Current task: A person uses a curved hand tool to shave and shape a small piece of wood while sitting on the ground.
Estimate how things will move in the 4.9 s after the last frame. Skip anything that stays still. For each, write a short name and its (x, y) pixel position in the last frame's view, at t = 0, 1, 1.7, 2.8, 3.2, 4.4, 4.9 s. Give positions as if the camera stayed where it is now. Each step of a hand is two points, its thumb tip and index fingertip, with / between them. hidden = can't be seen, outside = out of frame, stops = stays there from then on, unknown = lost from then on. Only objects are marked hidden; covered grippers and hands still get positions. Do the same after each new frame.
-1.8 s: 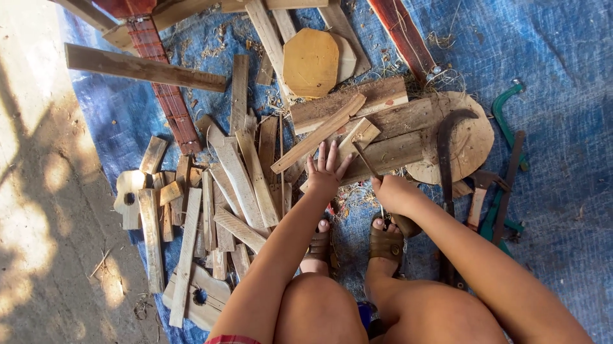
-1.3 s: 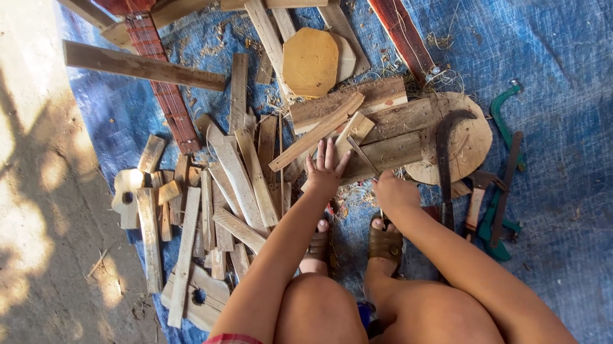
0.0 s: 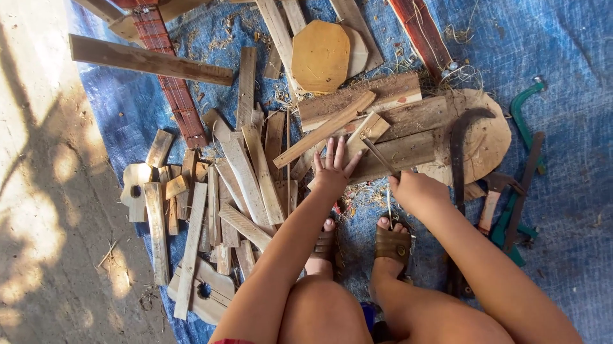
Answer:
wooden-handled gouge chisel: (404, 184) (406, 182) (388, 186) (395, 145) (403, 176) (374, 168) (406, 183)
long curved wood piece: (326, 130) (326, 130) (326, 130) (326, 130) (314, 136) stops
right hand: (396, 174)/(408, 183) (397, 174)/(412, 182) (379, 165)/(379, 195) (378, 137)/(396, 147) (396, 174)/(411, 184) (366, 153)/(367, 179) (400, 182)/(411, 193)

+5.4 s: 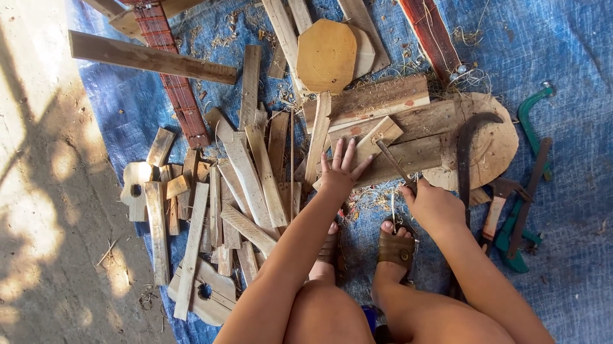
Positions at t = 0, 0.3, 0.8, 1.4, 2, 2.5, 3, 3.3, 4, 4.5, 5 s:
wooden-handled gouge chisel: (413, 186) (410, 184) (403, 190) (404, 187) (405, 180) (403, 180) (409, 186) (421, 174) (428, 150) (423, 147) (427, 167)
right hand: (407, 190)/(425, 196) (406, 187)/(422, 195) (390, 176)/(398, 204) (392, 176)/(406, 191) (396, 178)/(410, 189) (399, 178)/(404, 191) (405, 187)/(414, 196) (414, 174)/(431, 181) (421, 151)/(442, 163) (411, 140)/(432, 156) (414, 154)/(429, 181)

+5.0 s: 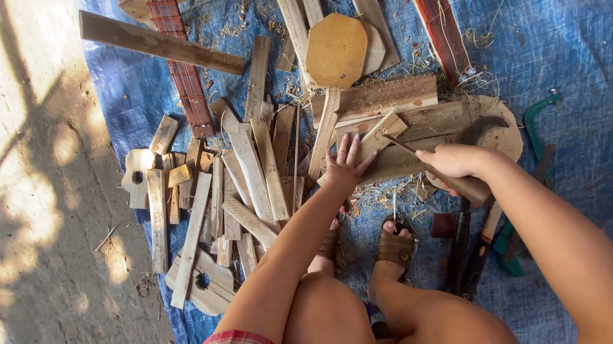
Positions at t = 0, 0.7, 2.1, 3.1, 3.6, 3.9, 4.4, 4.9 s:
wooden-handled gouge chisel: (435, 167) (413, 168) (417, 167) (412, 177) (423, 163) (426, 158) (417, 177) (424, 172)
right hand: (422, 153)/(437, 181) (405, 166)/(423, 186) (415, 166)/(433, 166) (410, 175)/(423, 188) (416, 164)/(436, 175) (419, 159)/(438, 171) (410, 167)/(422, 186) (423, 170)/(439, 167)

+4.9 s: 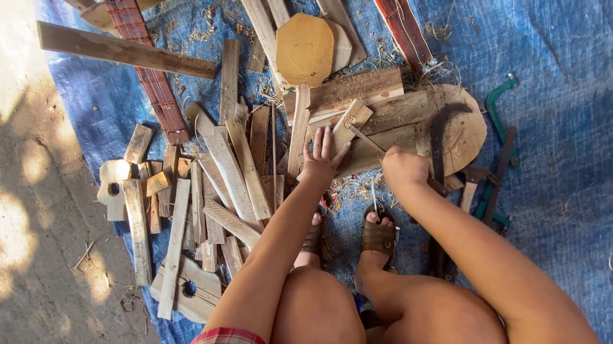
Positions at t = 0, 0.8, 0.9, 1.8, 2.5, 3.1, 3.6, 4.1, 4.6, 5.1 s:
wooden-handled gouge chisel: (395, 161) (383, 166) (387, 161) (372, 171) (379, 164) (405, 137) (414, 145) (412, 156) (389, 167) (387, 189)
short flat pale wood slat: (338, 137) (337, 137) (338, 136) (336, 137) (337, 137) (337, 137) (323, 141) (324, 152) (330, 160) (331, 161)
left hand: (334, 172)/(347, 142) (333, 168)/(347, 140) (333, 170)/(347, 141) (332, 172)/(345, 141) (330, 167)/(346, 141) (328, 167)/(345, 142) (309, 160)/(319, 142) (304, 168)/(314, 155) (315, 179)/(326, 164) (318, 179)/(330, 159)
right hand: (394, 159)/(408, 155) (376, 161)/(394, 171) (379, 160)/(399, 165) (364, 161)/(373, 182) (374, 159)/(389, 169) (414, 127)/(397, 144) (414, 137)/(403, 147) (407, 152)/(401, 161) (381, 174)/(386, 170) (387, 200)/(393, 186)

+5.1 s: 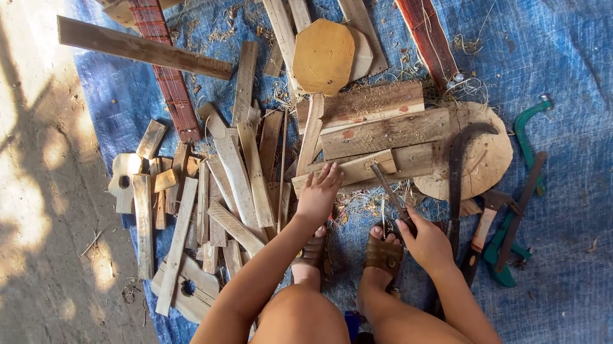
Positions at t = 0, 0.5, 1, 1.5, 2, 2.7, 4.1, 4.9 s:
wooden-handled gouge chisel: (401, 210) (387, 206) (404, 206) (399, 210) (400, 211) (432, 199) (419, 192) (419, 192)
short flat pale wood slat: (345, 174) (345, 172) (347, 174) (351, 176) (351, 175) (349, 160) stops
long curved wood piece: (310, 137) (310, 137) (310, 137) (310, 137) (310, 137) (307, 138) (297, 133) (301, 137)
weathered plank with reddish spots: (385, 133) (385, 133) (385, 133) (385, 133) (385, 133) (385, 133) (385, 133) (370, 121)
plain gray-brown plank: (397, 163) (397, 163) (397, 163) (397, 163) (397, 163) (397, 163) (397, 163) (380, 146)
left hand: (330, 191)/(344, 173) (337, 186)/(344, 175) (341, 188)/(345, 172) (339, 190)/(343, 173) (341, 190)/(344, 173) (312, 153)/(295, 137) (302, 133)/(296, 151) (306, 139)/(304, 157)
right hand: (401, 223)/(408, 207) (379, 216)/(386, 202) (393, 210)/(403, 200) (388, 218)/(398, 207) (392, 223)/(400, 209) (414, 216)/(437, 203) (453, 132)/(467, 121) (414, 130)/(426, 122)

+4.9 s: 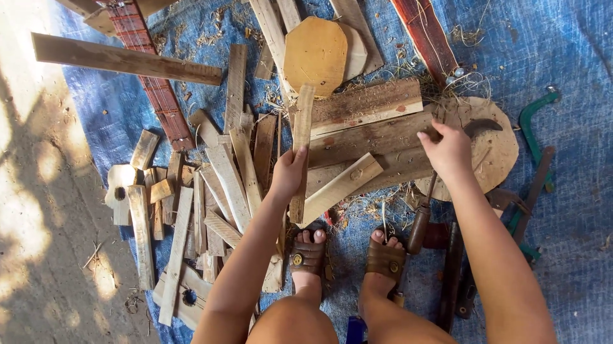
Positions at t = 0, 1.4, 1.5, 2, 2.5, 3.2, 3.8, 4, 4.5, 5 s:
short flat pale wood slat: (338, 189) (338, 189) (338, 189) (338, 189) (348, 209) (361, 230) (377, 180) (378, 181) (283, 212) (275, 209)
long curved wood piece: (300, 151) (301, 163) (299, 162) (298, 151) (322, 177) (292, 168) (229, 154) (206, 147) (256, 142) (337, 137)
plain gray-brown plank: (383, 169) (367, 178) stops
left hand: (307, 148)/(305, 167) (306, 159)/(304, 177) (303, 159)/(301, 176) (304, 157)/(294, 174) (327, 186)/(321, 198) (296, 173)/(297, 182) (247, 177)/(254, 185) (229, 175)/(239, 181) (261, 172)/(258, 184) (337, 146)/(323, 150)
right hand: (420, 134)/(433, 124) (418, 139)/(431, 130) (415, 122)/(426, 103) (374, 155)/(378, 140) (369, 206)/(386, 191) (406, 215)/(410, 214) (422, 198)/(431, 194) (419, 199)/(429, 197) (310, 229)/(314, 222) (309, 238)/(310, 232)

